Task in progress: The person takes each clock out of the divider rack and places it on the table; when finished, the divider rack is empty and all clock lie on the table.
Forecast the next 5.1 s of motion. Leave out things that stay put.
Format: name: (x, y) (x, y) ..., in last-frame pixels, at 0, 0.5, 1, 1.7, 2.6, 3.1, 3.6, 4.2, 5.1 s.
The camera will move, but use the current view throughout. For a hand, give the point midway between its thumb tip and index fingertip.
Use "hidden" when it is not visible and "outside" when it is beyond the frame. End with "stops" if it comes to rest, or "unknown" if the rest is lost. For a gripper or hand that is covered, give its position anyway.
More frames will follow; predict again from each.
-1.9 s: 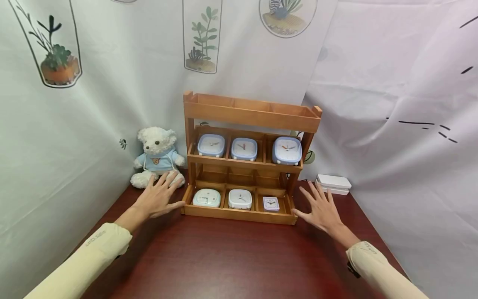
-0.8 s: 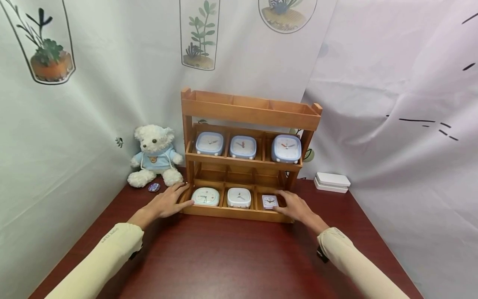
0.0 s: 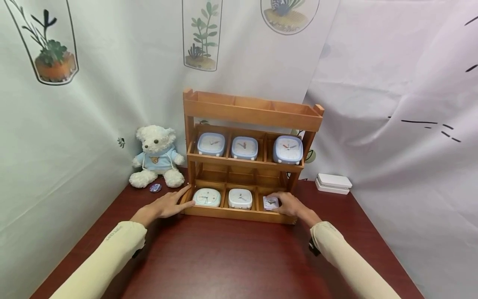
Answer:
small purple square clock: (271, 203) (279, 200) (300, 199) (304, 201) (301, 194) stops
right hand: (267, 206) (274, 202) (296, 203) (301, 205) (300, 197) (299, 197) (279, 196) (249, 199) (234, 205)

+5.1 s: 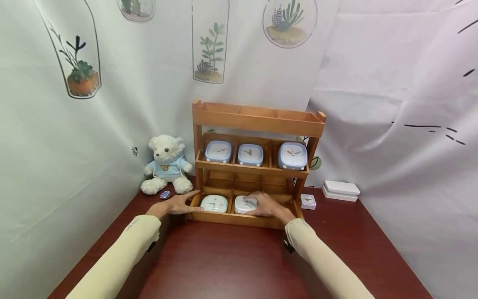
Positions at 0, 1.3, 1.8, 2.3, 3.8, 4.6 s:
white square clock: (246, 204) (283, 200) (312, 203) (322, 214) (327, 205) (324, 202)
right hand: (241, 209) (281, 204) (312, 207) (322, 217) (329, 211) (319, 203)

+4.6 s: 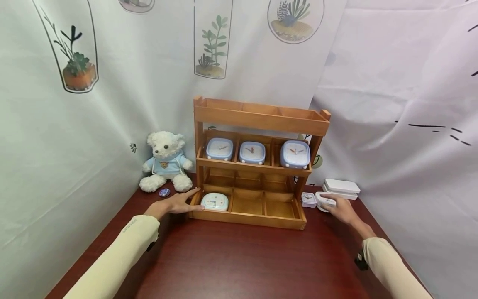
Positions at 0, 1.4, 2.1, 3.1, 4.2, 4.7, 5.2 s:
pale mint rounded clock: (214, 202) (214, 202) (214, 202) (214, 201) (220, 196) (241, 203) (269, 207)
right hand: (321, 202) (254, 200) (226, 198) (212, 204) (215, 199) (238, 205) (265, 211)

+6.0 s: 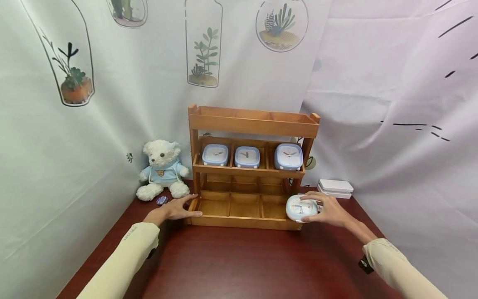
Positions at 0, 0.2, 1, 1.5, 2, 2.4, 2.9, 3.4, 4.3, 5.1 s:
pale mint rounded clock: (302, 208) (311, 208) (318, 218) (314, 220) stops
right hand: (300, 212) (310, 212) (316, 221) (313, 222) (311, 219) (311, 217) (306, 204) (307, 181) (285, 161) (288, 158)

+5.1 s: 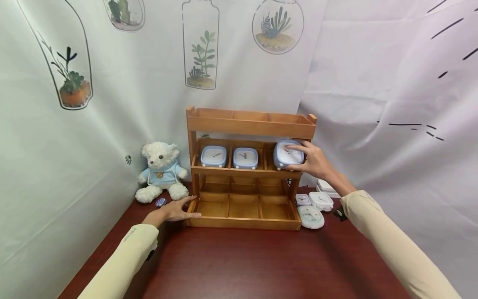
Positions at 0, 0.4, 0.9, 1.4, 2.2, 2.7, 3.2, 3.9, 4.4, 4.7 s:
large blue alarm clock: (288, 154) (298, 157) (313, 164) (329, 181) (341, 210) (338, 213) (337, 214) (336, 214) (334, 210) (334, 210)
right hand: (285, 158) (295, 161) (311, 168) (327, 186) (338, 212) (335, 216) (333, 214) (329, 208) (314, 200) (306, 193)

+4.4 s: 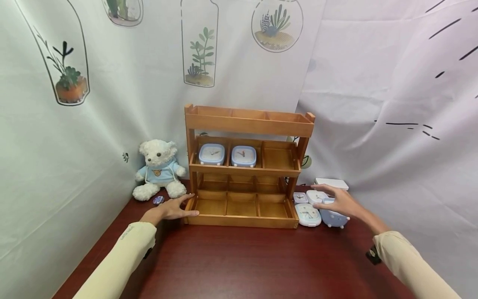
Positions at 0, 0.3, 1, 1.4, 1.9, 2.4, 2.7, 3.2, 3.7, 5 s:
blue square alarm clock: (243, 156) (243, 156) (243, 156) (243, 156) (243, 156) (244, 156) (244, 156) (247, 152) (253, 159) (310, 198)
right hand: (312, 198) (303, 191) (271, 167) (251, 158) (239, 156) (234, 159) (233, 158) (238, 154) (244, 160) (303, 201)

